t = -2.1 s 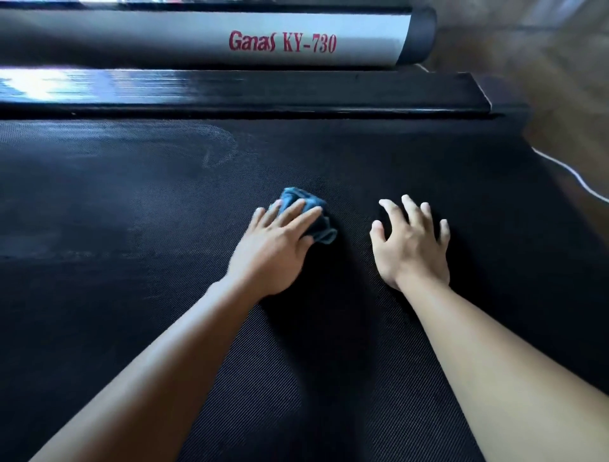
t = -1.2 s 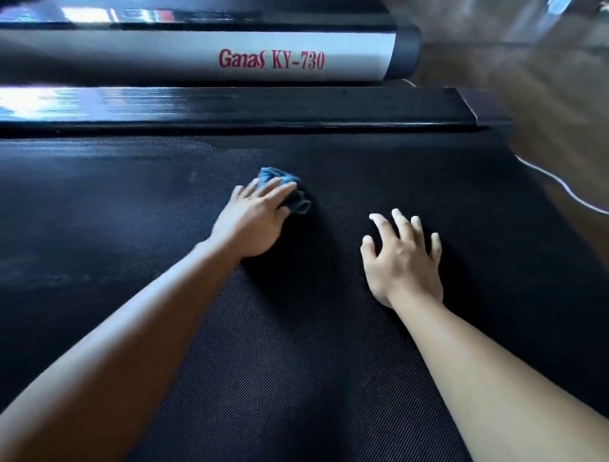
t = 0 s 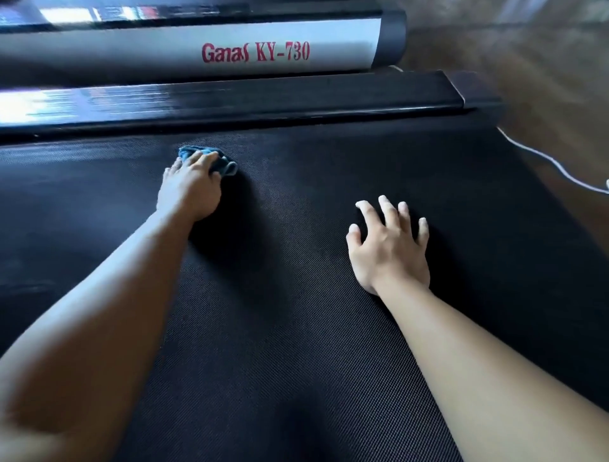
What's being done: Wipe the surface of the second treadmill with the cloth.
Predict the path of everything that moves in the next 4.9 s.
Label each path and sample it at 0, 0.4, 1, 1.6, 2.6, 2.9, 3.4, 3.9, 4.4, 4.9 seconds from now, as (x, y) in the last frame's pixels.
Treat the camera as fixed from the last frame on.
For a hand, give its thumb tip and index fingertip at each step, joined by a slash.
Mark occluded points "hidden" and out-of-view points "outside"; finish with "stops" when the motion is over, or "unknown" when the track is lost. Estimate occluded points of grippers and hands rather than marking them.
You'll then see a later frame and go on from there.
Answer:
blue cloth: (207, 159) (313, 187) (277, 190) (299, 194) (348, 175) (411, 212) (291, 150) (386, 181) (304, 134) (392, 161)
left hand: (215, 174)/(212, 153) (318, 208)/(323, 181) (286, 208)/(285, 180) (315, 211)/(307, 183) (359, 193)/(355, 167) (418, 238)/(424, 206) (302, 165)/(296, 145) (387, 203)/(393, 178) (316, 144)/(310, 127) (392, 180)/(401, 158)
right hand: (355, 225)/(362, 203) (356, 226)/(362, 203) (359, 226)/(362, 203) (443, 222)/(443, 200) (472, 234)/(473, 210) stops

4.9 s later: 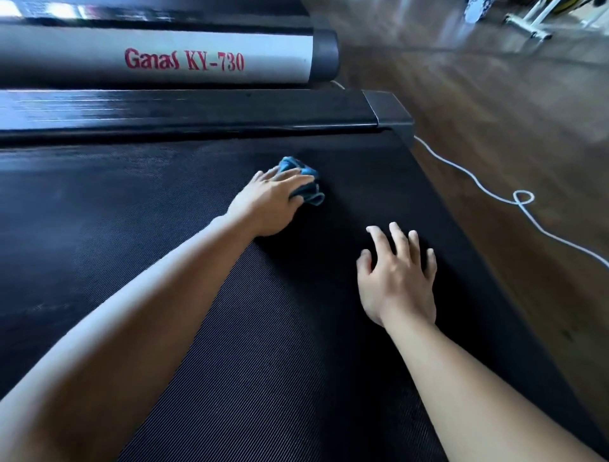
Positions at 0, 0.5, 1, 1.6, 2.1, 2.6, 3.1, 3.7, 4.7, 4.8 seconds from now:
blue cloth: (299, 178) (225, 148) (310, 230) (376, 215) (333, 234) (402, 243) (311, 151) (412, 196) (453, 211) (455, 216)
left hand: (299, 197)/(309, 175) (239, 160)/(236, 143) (312, 256)/(323, 227) (388, 240)/(389, 213) (339, 259)/(342, 227) (404, 269)/(413, 237) (320, 163)/(318, 145) (402, 211)/(418, 194) (445, 222)/(463, 207) (447, 229)/(466, 213)
right hand: (367, 251)/(372, 225) (367, 251)/(372, 225) (366, 251)/(371, 227) (462, 269)/(460, 248) (468, 271)/(464, 249) stops

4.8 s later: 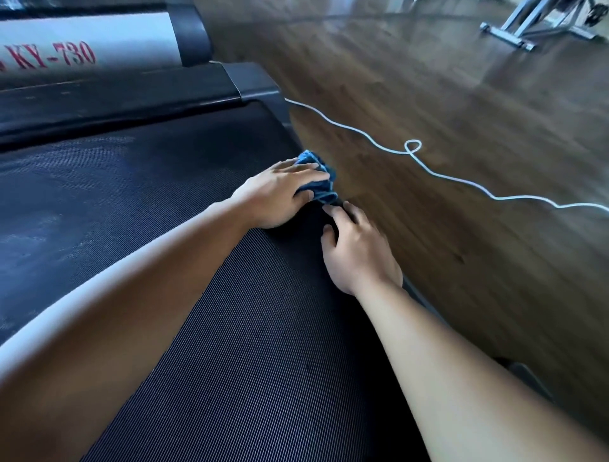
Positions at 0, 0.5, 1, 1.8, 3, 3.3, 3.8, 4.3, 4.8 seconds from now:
blue cloth: (316, 175) (331, 213) (393, 297) (228, 405) outside outside outside outside hidden
left hand: (310, 190)/(327, 170) (333, 234)/(346, 207) (397, 333)/(413, 294) (246, 453)/(244, 383) outside outside outside outside unknown
right hand: (330, 226)/(326, 205) (386, 294)/(387, 265) (431, 407)/(461, 361) outside/(345, 455) outside outside outside outside unknown

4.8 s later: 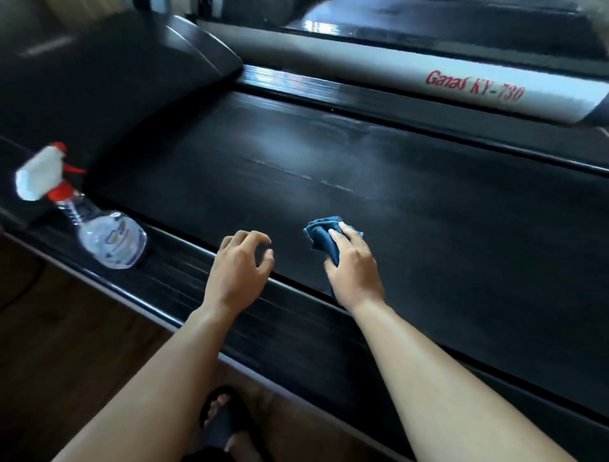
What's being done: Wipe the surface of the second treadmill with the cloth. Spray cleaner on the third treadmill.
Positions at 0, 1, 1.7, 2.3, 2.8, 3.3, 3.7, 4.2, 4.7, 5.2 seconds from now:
blue cloth: (327, 236) (174, 211) (199, 203) (320, 201) (562, 266) outside hidden hidden hidden hidden
clear spray bottle with white and red trigger head: (88, 215) (88, 215) (106, 215) (196, 247) (365, 328) (600, 194) hidden hidden hidden hidden
left hand: (268, 252)/(268, 244) (69, 208)/(27, 203) (109, 179)/(99, 157) (204, 192)/(196, 160) (460, 277)/(446, 233) outside unknown
right hand: (327, 259)/(332, 229) (183, 224)/(183, 198) (207, 219)/(209, 190) (323, 228)/(333, 180) (561, 315)/(592, 244) outside unknown

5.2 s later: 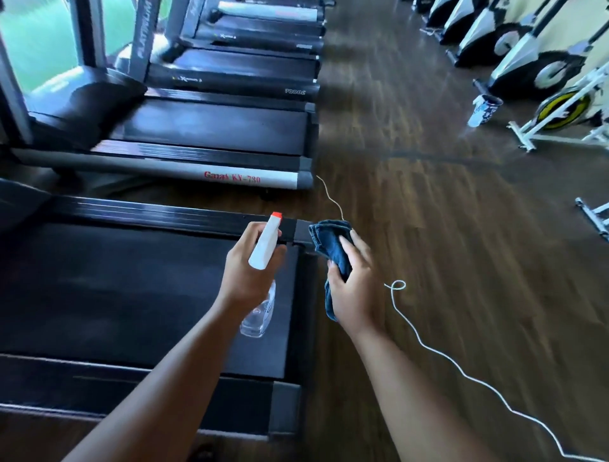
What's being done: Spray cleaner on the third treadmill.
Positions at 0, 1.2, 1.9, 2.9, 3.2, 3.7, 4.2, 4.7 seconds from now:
blue cloth: (332, 245) (375, 110) (347, 61) (289, 32) (277, 22) (253, 18) (236, 22) (237, 28)
clear spray bottle with white and red trigger head: (261, 281) (343, 126) (333, 78) (278, 42) (267, 31) (240, 27) (208, 27) (210, 27)
left hand: (281, 249)/(279, 238) (350, 108)/(348, 100) (333, 64)/(331, 57) (278, 31)/(275, 26) (267, 19)/(263, 17) (241, 15)/(236, 13) (214, 19)/(211, 17) (216, 18)/(214, 16)
right hand: (332, 264)/(340, 237) (376, 122)/(379, 106) (351, 69)/(350, 56) (293, 39)/(291, 30) (281, 29)/(279, 20) (257, 24)/(255, 16) (238, 27)/(239, 21) (239, 33)/(241, 26)

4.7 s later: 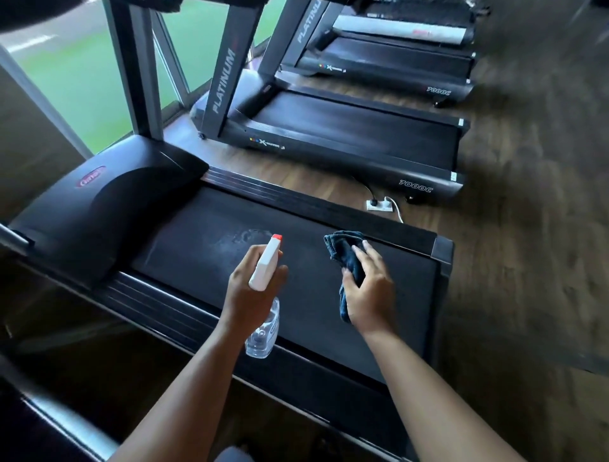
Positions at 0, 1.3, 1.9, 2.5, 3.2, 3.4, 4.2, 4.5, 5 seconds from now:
blue cloth: (344, 254) (282, 263) (293, 291) (264, 346) (242, 350) (246, 338) (243, 331) stops
clear spray bottle with white and red trigger head: (262, 302) (211, 284) (247, 303) (210, 356) (185, 367) (192, 353) (196, 329) (192, 327) (174, 326)
left hand: (286, 268)/(282, 254) (232, 268)/(232, 259) (261, 292)/(260, 286) (224, 344)/(225, 337) (200, 354)/(201, 347) (205, 341)/(207, 333) (209, 317)/(209, 311) (203, 313)/(203, 307) (179, 304)/(179, 302)
right hand: (347, 271)/(355, 249) (279, 276)/(291, 260) (291, 301)/(300, 290) (262, 356)/(272, 345) (240, 360)/(248, 348) (244, 347)/(253, 336) (240, 340)/(246, 329) stops

